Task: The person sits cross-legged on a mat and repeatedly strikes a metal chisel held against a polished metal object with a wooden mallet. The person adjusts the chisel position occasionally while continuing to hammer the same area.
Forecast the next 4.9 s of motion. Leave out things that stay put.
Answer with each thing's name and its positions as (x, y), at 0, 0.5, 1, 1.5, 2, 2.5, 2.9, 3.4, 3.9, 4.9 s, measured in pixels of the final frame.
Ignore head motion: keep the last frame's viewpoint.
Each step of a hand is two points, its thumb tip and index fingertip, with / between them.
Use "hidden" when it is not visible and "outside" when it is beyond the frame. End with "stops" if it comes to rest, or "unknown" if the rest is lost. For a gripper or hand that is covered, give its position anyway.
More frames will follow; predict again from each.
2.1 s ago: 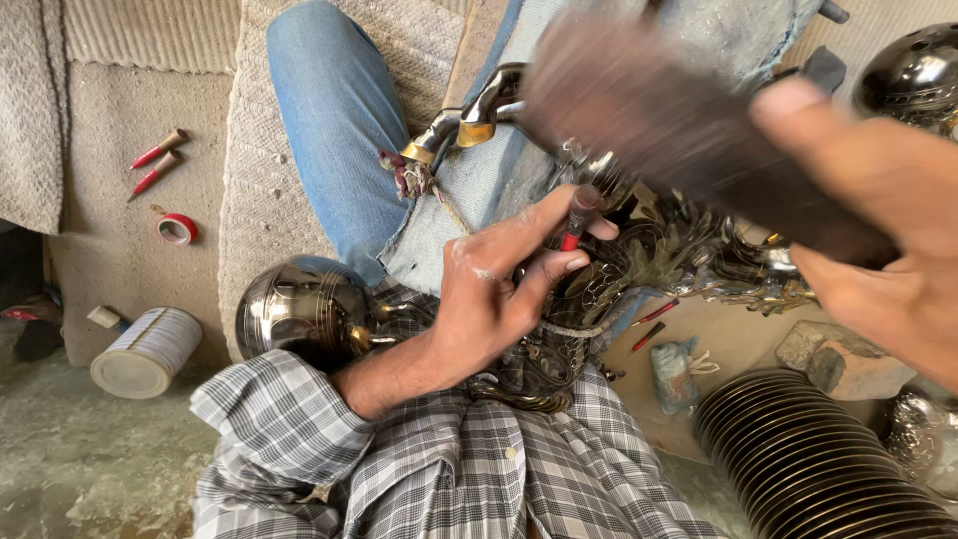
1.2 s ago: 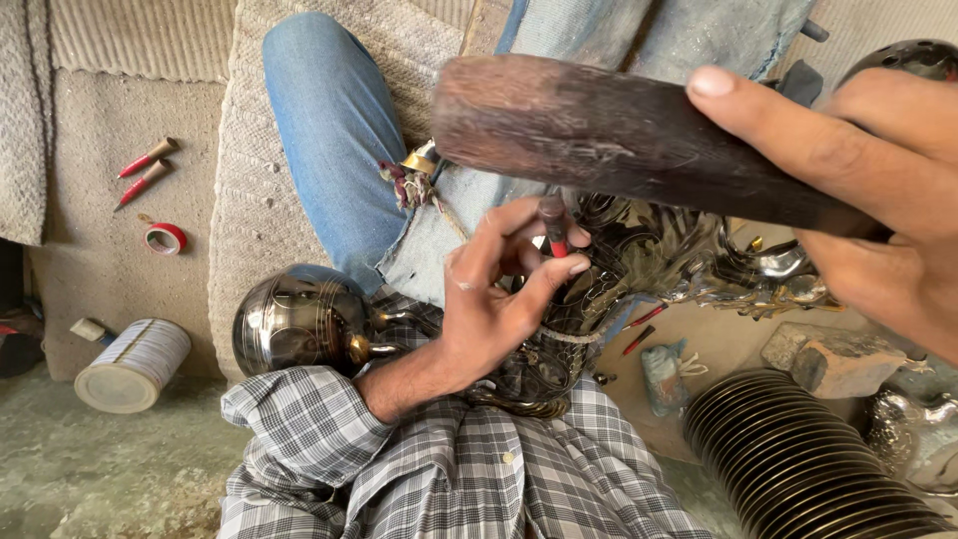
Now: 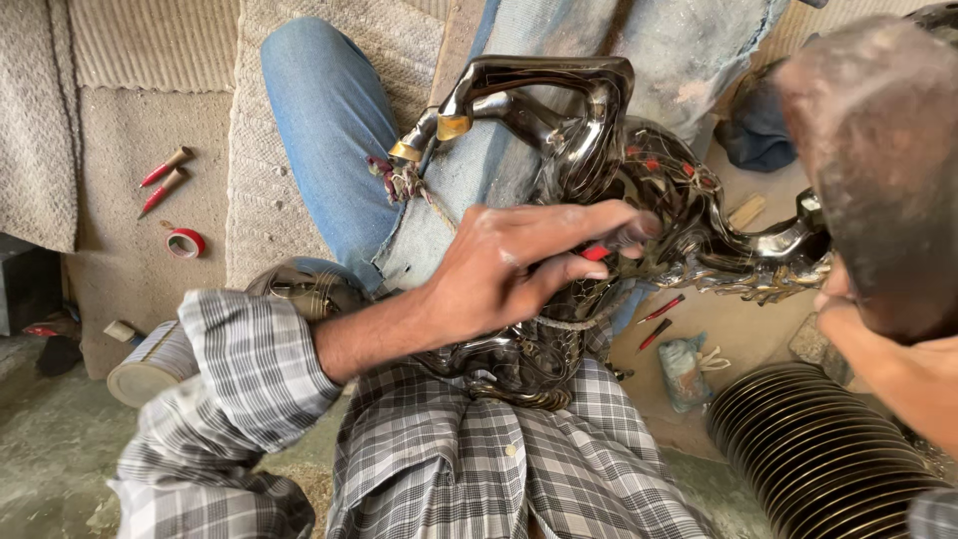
dark wooden mallet: (883, 172) (754, 340) (798, 496) (798, 405) (802, 359) (840, 462) (823, 328) (862, 199) (693, 145) (677, 135)
metal chisel with red band: (617, 241) (646, 310) (639, 369) (690, 315) (676, 317) (670, 328) (670, 295) (618, 234) (562, 203) (533, 200)
left hand: (598, 266)/(624, 212) (588, 291)/(684, 290) (590, 340)/(670, 363) (633, 292)/(717, 299) (617, 309)/(712, 303) (597, 290)/(717, 314) (586, 263)/(695, 265) (580, 246)/(633, 206) (566, 232)/(563, 160) (552, 230)/(528, 171)
right hand: (816, 305)/(831, 261) (754, 385)/(816, 352) (724, 402)/(747, 407) (716, 375)/(825, 380) (751, 362)/(848, 375) (768, 382)/(819, 393) (770, 364)/(814, 347) (801, 290)/(804, 229) (790, 188)/(752, 101) (815, 154)/(704, 96)

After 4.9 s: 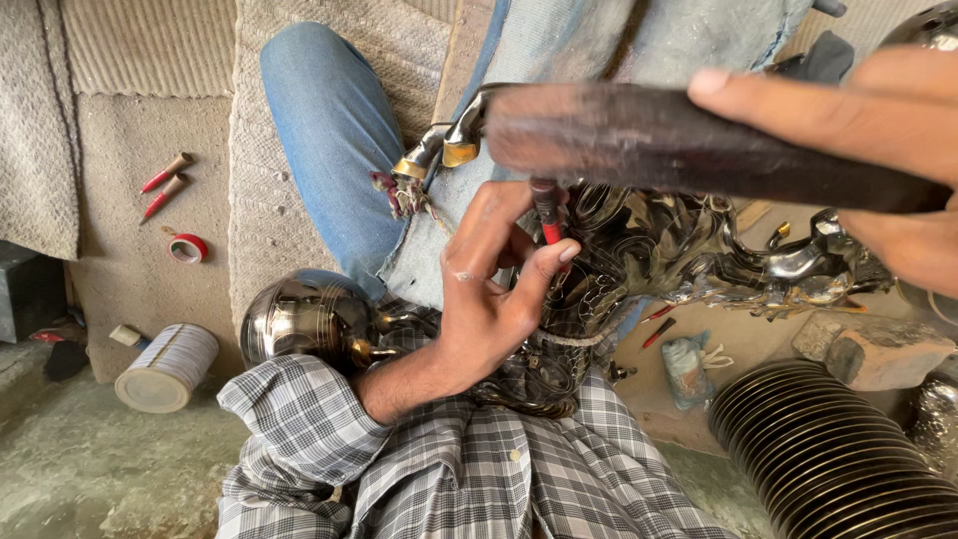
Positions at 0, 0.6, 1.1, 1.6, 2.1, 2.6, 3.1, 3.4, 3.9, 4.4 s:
dark wooden mallet: (696, 145) (692, 171) (787, 68) (718, 124) (726, 179) (801, 204) (922, 301) (910, 262) (769, 316) (815, 288)
metal chisel with red band: (548, 214) (544, 228) (523, 222) (552, 220) (574, 228) (638, 231) (654, 236) (667, 247) (676, 296) (613, 218)
left hand: (567, 245)/(544, 186) (569, 252)/(536, 203) (562, 247)/(516, 206) (581, 253)/(549, 201) (594, 253)/(577, 198) (606, 260)/(641, 204) (614, 263)/(661, 209) (619, 265)/(683, 219) (598, 281)/(705, 275) (616, 265)/(623, 188)
right hand: (842, 166)/(725, 107) (813, 176)/(695, 111) (817, 171)/(732, 99) (814, 176)/(732, 122) (837, 211)/(772, 157) (835, 281)/(841, 258) (872, 297)/(887, 316) (842, 309)/(867, 304) (779, 352)/(845, 321) (788, 331)/(885, 309)

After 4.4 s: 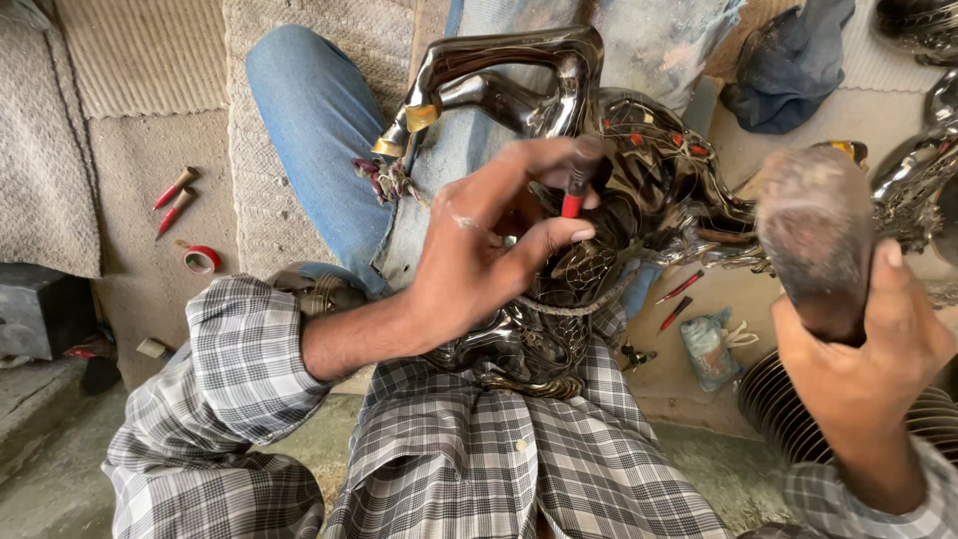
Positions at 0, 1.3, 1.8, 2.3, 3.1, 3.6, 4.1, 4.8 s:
dark wooden mallet: (819, 243) (941, 292) (903, 258) (781, 328) (867, 437) (756, 377) (819, 343) (777, 303)
metal chisel with red band: (578, 183) (617, 224) (671, 254) (689, 305) (693, 347) (681, 341) (666, 282) (645, 271)
left hand: (587, 232)/(583, 150) (595, 255)/(615, 199) (627, 266)/(697, 225) (629, 292)/(737, 286) (643, 338)/(760, 357) (621, 325)/(731, 343) (578, 243)/(705, 261) (558, 239)/(670, 237)
right hand: (798, 293)/(893, 254) (826, 303)/(875, 229) (803, 317)/(878, 251) (758, 348)/(851, 335) (753, 370)/(893, 418) (759, 363)/(812, 386) (761, 343)/(874, 348) (809, 329)/(861, 319)

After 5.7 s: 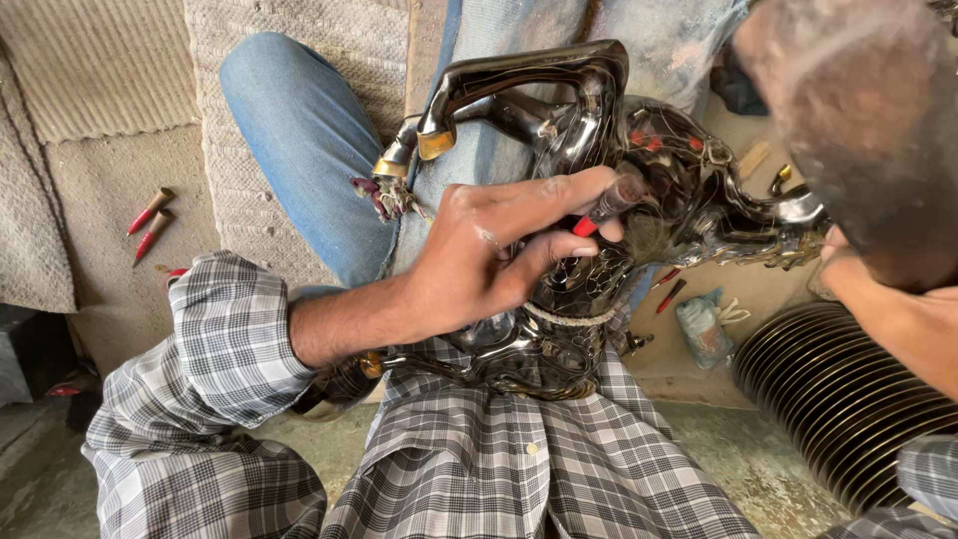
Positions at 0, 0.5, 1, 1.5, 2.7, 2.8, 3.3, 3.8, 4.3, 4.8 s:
dark wooden mallet: (868, 142) outside (747, 140) (925, 304) (765, 479) (765, 480) (804, 400) (790, 332) (824, 446) (839, 328)
metal chisel with red band: (605, 208) (558, 198) (572, 199) (660, 275) (620, 385) (618, 383) (728, 271) (711, 295) (705, 319) (720, 302)
left hand: (575, 236)/(607, 180) (568, 233)/(565, 160) (579, 235)/(586, 169) (578, 265)/(681, 247) (567, 342)/(658, 403) (573, 338)/(654, 401) (668, 273)/(745, 244) (647, 268)/(761, 286) (641, 311)/(720, 309) (639, 268)/(756, 277)
right hand: (813, 266)/(814, 199) (864, 207)/(812, 138) (846, 219)/(832, 110) (855, 323)/(917, 291) (766, 395)/(814, 382) (749, 402)/(815, 417) (700, 323)/(791, 344) (662, 327)/(726, 315) (748, 389)/(869, 418) (736, 339)/(859, 328)

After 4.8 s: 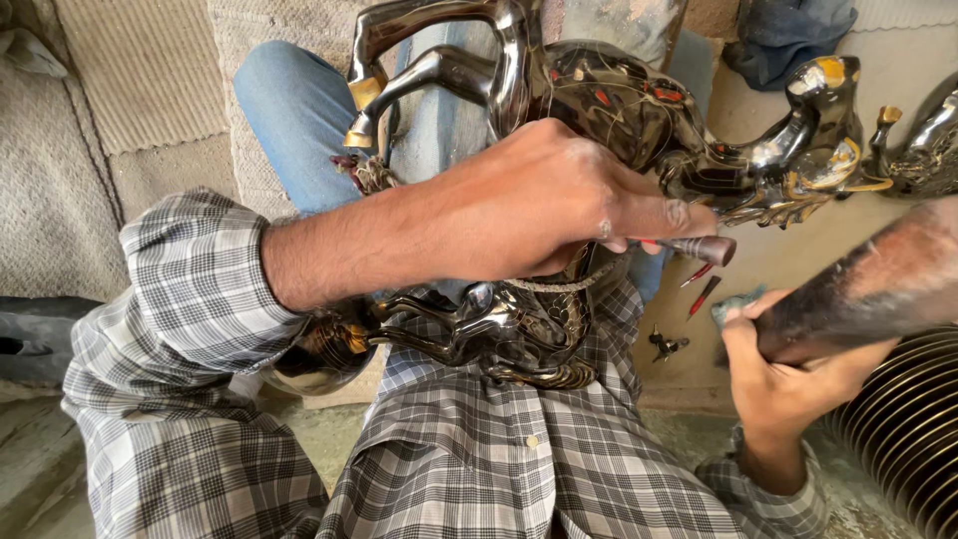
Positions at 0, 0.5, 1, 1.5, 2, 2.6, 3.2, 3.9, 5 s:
dark wooden mallet: (861, 292) (784, 232) (934, 194) (846, 128) (729, 109) (775, 104) (881, 255) (842, 228) (831, 215)
metal chisel with red band: (686, 247) (673, 196) (617, 158) (604, 150) (558, 157) (546, 157) (661, 187) (684, 214) (669, 199)
left hand: (602, 220)/(719, 214) (607, 204)/(692, 155) (589, 189)/(624, 123) (584, 190)/(603, 118) (565, 196)/(549, 125) (575, 188)/(561, 131) (619, 209)/(690, 143) (584, 234)/(726, 178) (576, 224)/(686, 165)
right hand: (747, 314)/(880, 287) (784, 289)/(881, 253) (878, 243)/(882, 264) (860, 212)/(883, 196) (865, 181)/(825, 108) (853, 185)/(841, 138) (775, 278)/(957, 245) (775, 292)/(894, 244) (774, 279)/(904, 223)

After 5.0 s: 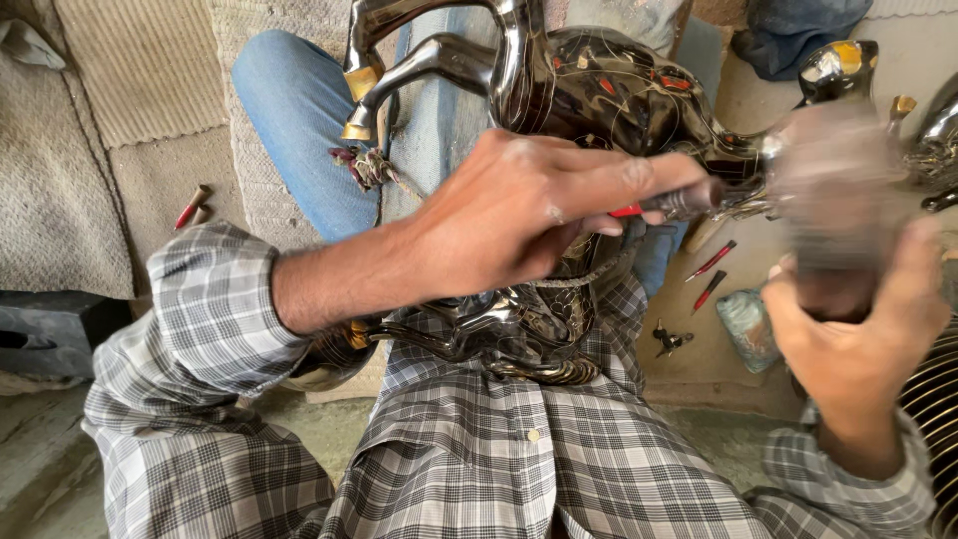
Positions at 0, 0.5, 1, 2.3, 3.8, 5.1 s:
dark wooden mallet: (838, 213) (804, 149) (906, 225) (825, 406) (883, 409) outside
metal chisel with red band: (669, 202) (624, 145) (649, 184) (662, 324) (699, 305) (611, 197)
left hand: (574, 226)/(687, 168) (606, 197)/(629, 118) (616, 203)/(673, 145) (618, 316)/(705, 359) (632, 295)/(756, 310) (565, 221)/(617, 153)
right hand: (778, 277)/(914, 222) (812, 243)/(891, 165) (834, 279)/(888, 244) (746, 325)/(791, 342) (757, 331)/(780, 342) (886, 261)/(909, 261)

